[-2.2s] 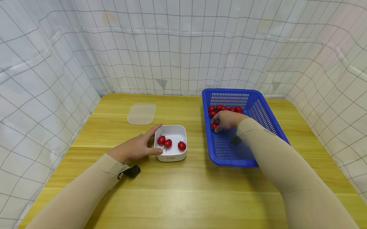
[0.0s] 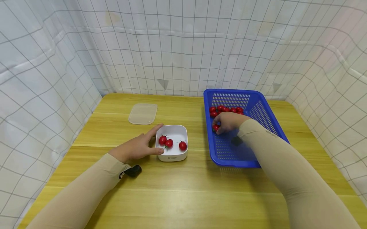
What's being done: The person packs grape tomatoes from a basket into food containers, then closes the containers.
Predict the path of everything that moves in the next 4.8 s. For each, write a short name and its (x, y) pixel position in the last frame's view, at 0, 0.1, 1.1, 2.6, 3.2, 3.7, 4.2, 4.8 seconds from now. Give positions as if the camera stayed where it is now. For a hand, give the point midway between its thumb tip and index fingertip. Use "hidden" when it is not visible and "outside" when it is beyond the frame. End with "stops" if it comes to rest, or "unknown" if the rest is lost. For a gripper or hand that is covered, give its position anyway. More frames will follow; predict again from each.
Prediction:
red grape tomato: (216, 128) (216, 128) (217, 128) (217, 125) (217, 125) (217, 125) (218, 123) (214, 112)
right hand: (209, 130) (209, 130) (209, 131) (209, 129) (209, 129) (209, 129) (209, 126) (205, 117)

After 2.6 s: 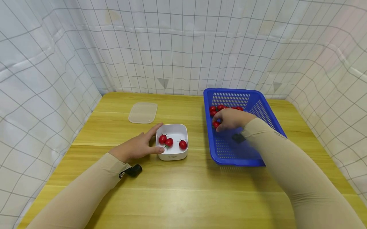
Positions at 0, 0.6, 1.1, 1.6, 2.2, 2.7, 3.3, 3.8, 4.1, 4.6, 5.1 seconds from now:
red grape tomato: (217, 125) (217, 124) (217, 125) (218, 122) (214, 111) (195, 113) (175, 121) (172, 124) (177, 152) stops
right hand: (209, 128) (209, 128) (209, 128) (209, 125) (205, 116) (186, 118) (168, 125) (164, 127) (163, 123) (205, 96) (212, 112)

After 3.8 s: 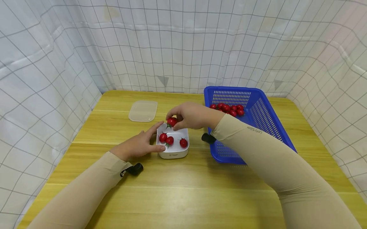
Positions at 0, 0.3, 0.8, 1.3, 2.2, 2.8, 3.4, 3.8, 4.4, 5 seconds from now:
red grape tomato: (172, 122) (178, 151) stops
right hand: (164, 126) (163, 121) (205, 94) (212, 111) (208, 117) (209, 120) stops

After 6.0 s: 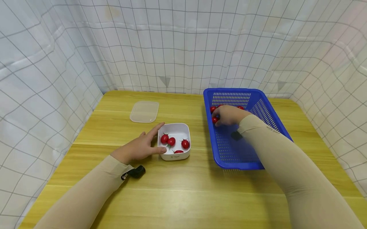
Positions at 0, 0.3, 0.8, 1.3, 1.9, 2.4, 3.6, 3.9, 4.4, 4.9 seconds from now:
red grape tomato: (215, 120) (215, 119) (215, 118) (215, 116) (215, 114) (215, 111) (200, 117) (198, 120) (196, 122) (195, 123)
right hand: (208, 123) (208, 122) (208, 121) (208, 119) (208, 117) (207, 116) (193, 120) (190, 124) (189, 126) (188, 126)

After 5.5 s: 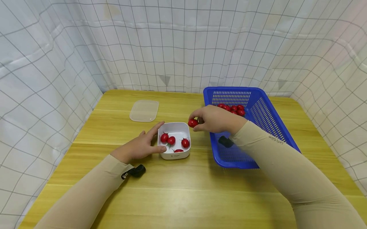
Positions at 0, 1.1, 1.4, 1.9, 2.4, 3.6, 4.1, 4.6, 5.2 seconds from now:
red grape tomato: (193, 123) (190, 127) (190, 126) (189, 126) (184, 126) (170, 130) (172, 136) stops
right hand: (185, 127) (183, 130) (183, 130) (181, 131) (176, 131) (165, 134) (162, 131) (200, 102) (222, 118)

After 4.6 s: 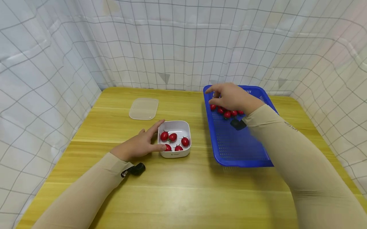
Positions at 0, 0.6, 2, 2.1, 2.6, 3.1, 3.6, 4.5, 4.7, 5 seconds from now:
red grape tomato: (228, 114) (227, 117) (199, 111) (193, 114) (170, 125) (173, 140) stops
red grape tomato: (221, 111) (221, 111) (221, 111) (221, 111) (221, 111) (221, 111) (221, 111) (218, 113) (218, 116) (217, 117)
right hand: (200, 100) (222, 116) (192, 114) (186, 117) (165, 127) (163, 126) (194, 101) (214, 115) (212, 117) (212, 118)

